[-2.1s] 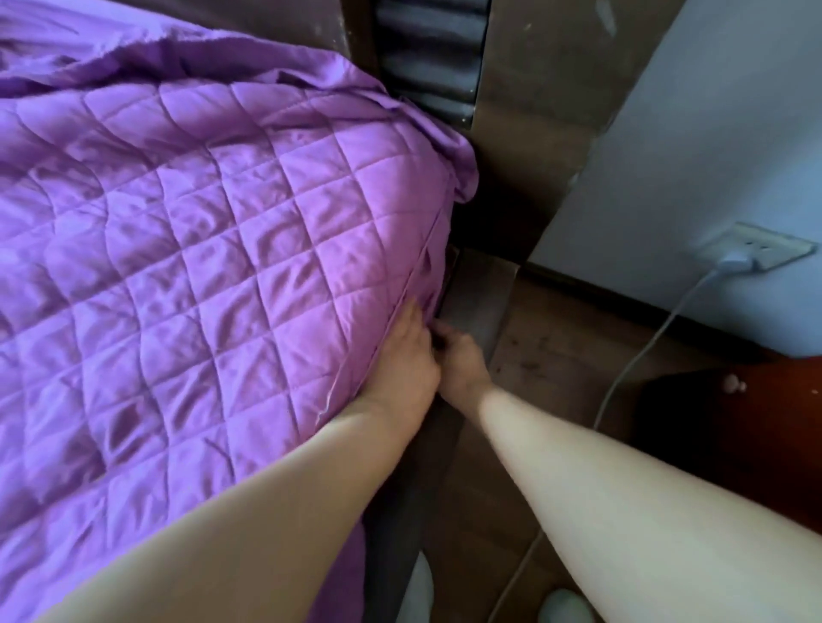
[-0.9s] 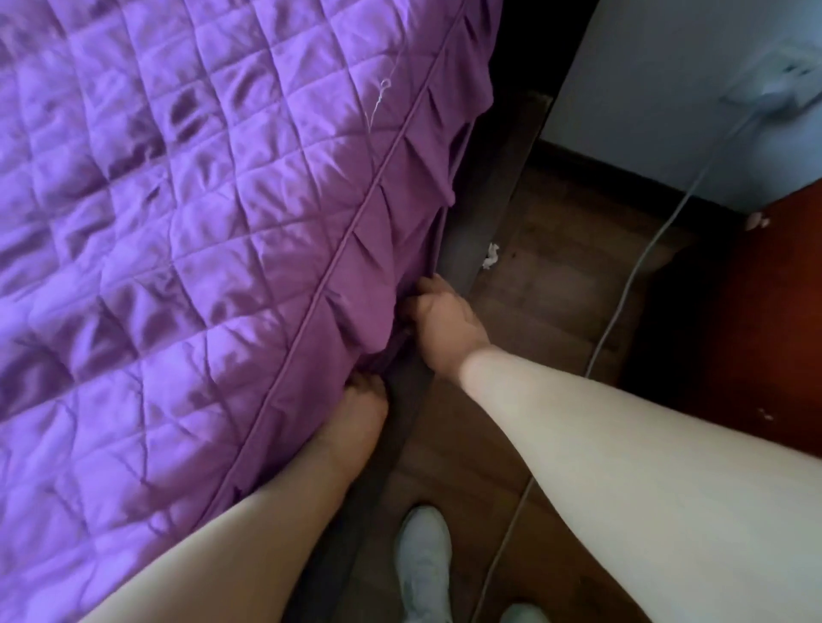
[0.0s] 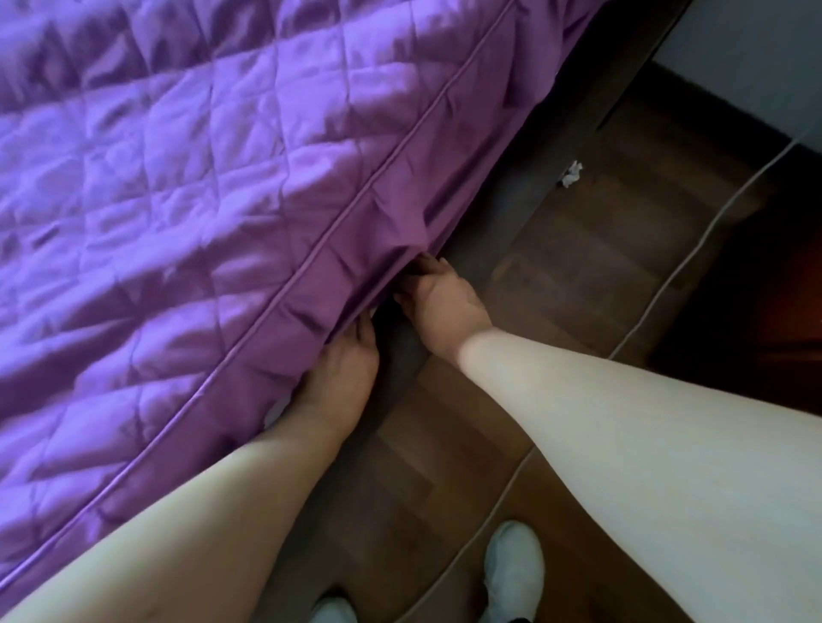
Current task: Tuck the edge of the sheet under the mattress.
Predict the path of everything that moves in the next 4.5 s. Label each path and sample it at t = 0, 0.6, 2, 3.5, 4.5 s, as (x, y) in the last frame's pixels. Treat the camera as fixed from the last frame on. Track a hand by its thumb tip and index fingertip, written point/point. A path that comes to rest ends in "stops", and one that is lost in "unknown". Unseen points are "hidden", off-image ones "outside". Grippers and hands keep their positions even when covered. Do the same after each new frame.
purple quilted bed sheet: (212, 193) (98, 285) outside outside outside
left hand: (341, 340)/(356, 303) (272, 422)/(265, 392) outside outside outside
right hand: (395, 285)/(388, 271) (312, 402)/(310, 369) outside outside outside

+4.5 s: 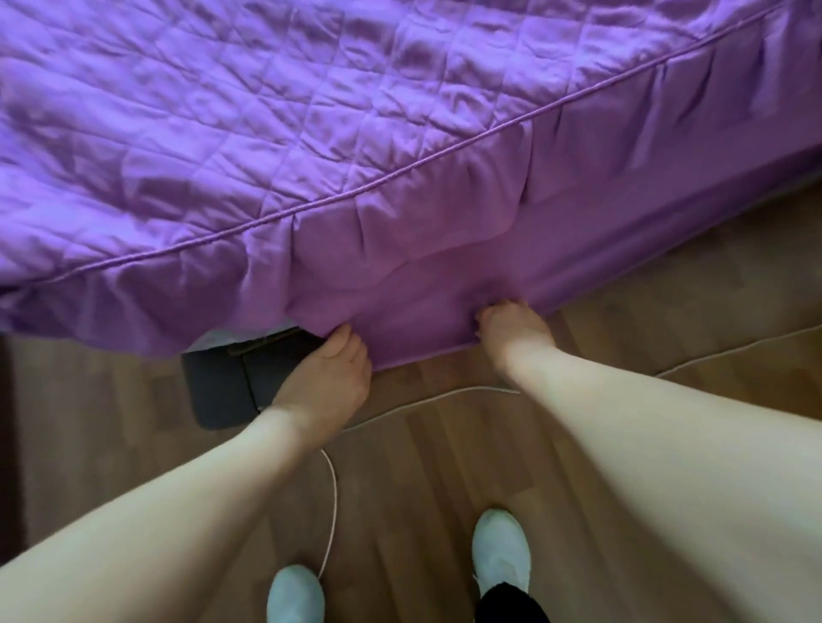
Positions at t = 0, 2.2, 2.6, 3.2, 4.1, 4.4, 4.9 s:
purple quilted bed sheet: (372, 141) hidden hidden (59, 6) outside outside outside

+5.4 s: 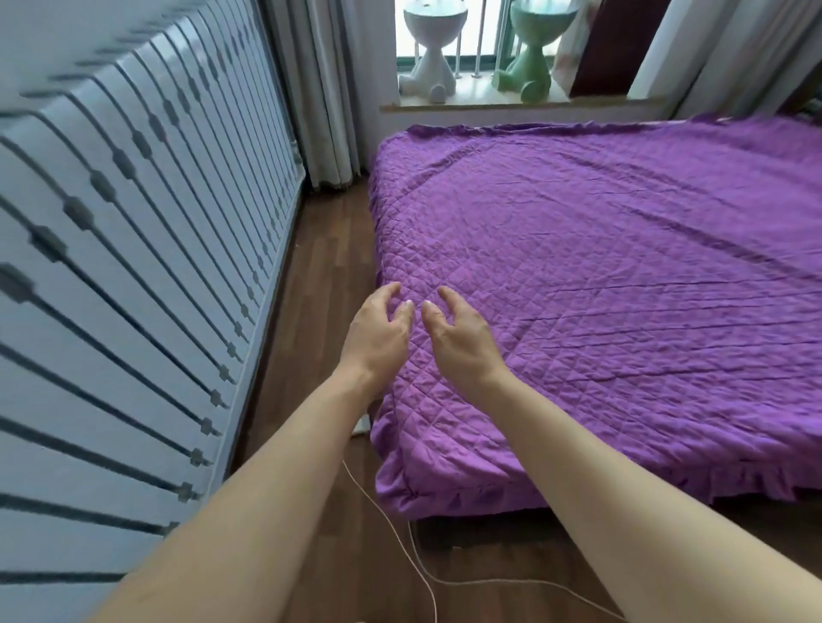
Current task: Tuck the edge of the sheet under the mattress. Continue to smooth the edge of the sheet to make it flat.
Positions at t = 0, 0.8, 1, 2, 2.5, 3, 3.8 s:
purple quilted bed sheet: (616, 283) (616, 283) (616, 283) (447, 276) (439, 269) (423, 250) (404, 207)
left hand: (408, 298)/(399, 277) (336, 268)/(340, 265) (342, 280)/(346, 278) (381, 327)/(375, 326) (383, 319)/(386, 318) (370, 277)/(379, 278) (351, 235)/(356, 233)
right hand: (423, 300)/(438, 282) (346, 253)/(363, 252) (349, 266)/(364, 266) (376, 310)/(378, 304) (373, 305)/(370, 306) (367, 282)/(366, 283) (354, 235)/(359, 240)

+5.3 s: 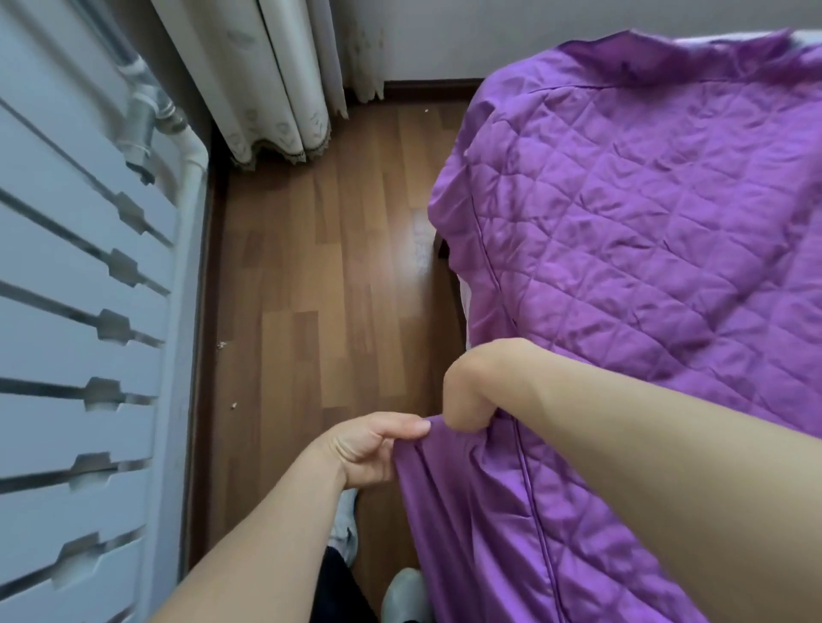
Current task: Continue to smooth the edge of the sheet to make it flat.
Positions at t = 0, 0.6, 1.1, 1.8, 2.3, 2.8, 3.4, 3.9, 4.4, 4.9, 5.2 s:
purple quilted bed sheet: (649, 289) (610, 231) (579, 298) (569, 293) (566, 239) (566, 198) (566, 178) (568, 156) (562, 177) (601, 135) outside
left hand: (437, 437)/(459, 436) (409, 356)/(426, 365) (420, 294)/(434, 294) (448, 224)/(458, 224) (433, 207)/(433, 215) (451, 192)/(455, 208) (453, 188)/(455, 197) (453, 148)/(454, 156) (447, 173)/(452, 180) (512, 122)/(516, 134) (565, 33)/(583, 30)
right hand: (469, 416)/(476, 426) (420, 370)/(429, 362) (439, 256)/(441, 246) (447, 195)/(460, 201) (466, 142)/(473, 135) (457, 108)/(464, 97) (476, 115)/(485, 126) (503, 107)/(509, 109) (524, 128)/(525, 122) (534, 106)/(531, 118) (585, 25)/(576, 42)

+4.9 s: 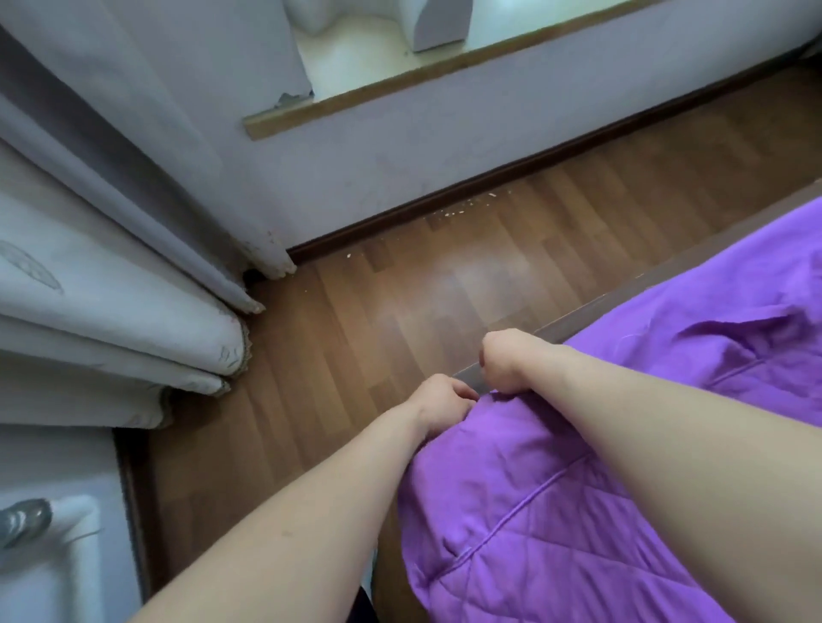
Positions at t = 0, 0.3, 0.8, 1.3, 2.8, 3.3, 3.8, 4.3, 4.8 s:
purple quilted bed sheet: (616, 501) hidden hidden hidden hidden outside outside outside outside
left hand: (473, 406)/(481, 405) (516, 342)/(542, 347) (637, 242)/(679, 243) outside outside outside outside outside outside
right hand: (494, 377)/(493, 377) (541, 331)/(531, 331) (734, 322)/(692, 328) outside outside outside outside outside outside

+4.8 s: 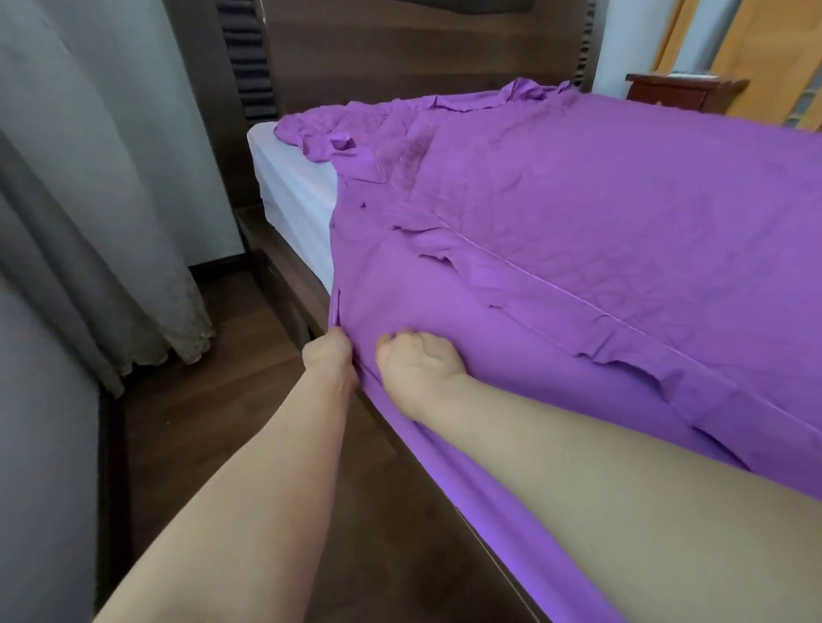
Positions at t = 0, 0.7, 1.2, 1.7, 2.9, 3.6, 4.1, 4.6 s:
purple quilted bed sheet: (591, 270) (546, 243) (528, 216) (470, 194) (401, 148) (392, 127) (367, 122) (357, 124)
left hand: (347, 335)/(344, 335) (395, 359)/(388, 354) (366, 267)/(367, 286) (296, 240)/(300, 246) (270, 193)/(268, 194) (276, 177)/(271, 170) (261, 207)/(258, 200) (256, 174)/(251, 166)
right hand: (393, 360)/(387, 340) (397, 311)/(387, 290) (391, 306)/(377, 261) (328, 240)/(324, 220) (270, 175)/(268, 170) (275, 155)/(270, 150) (263, 153)/(264, 148) (255, 145)/(262, 138)

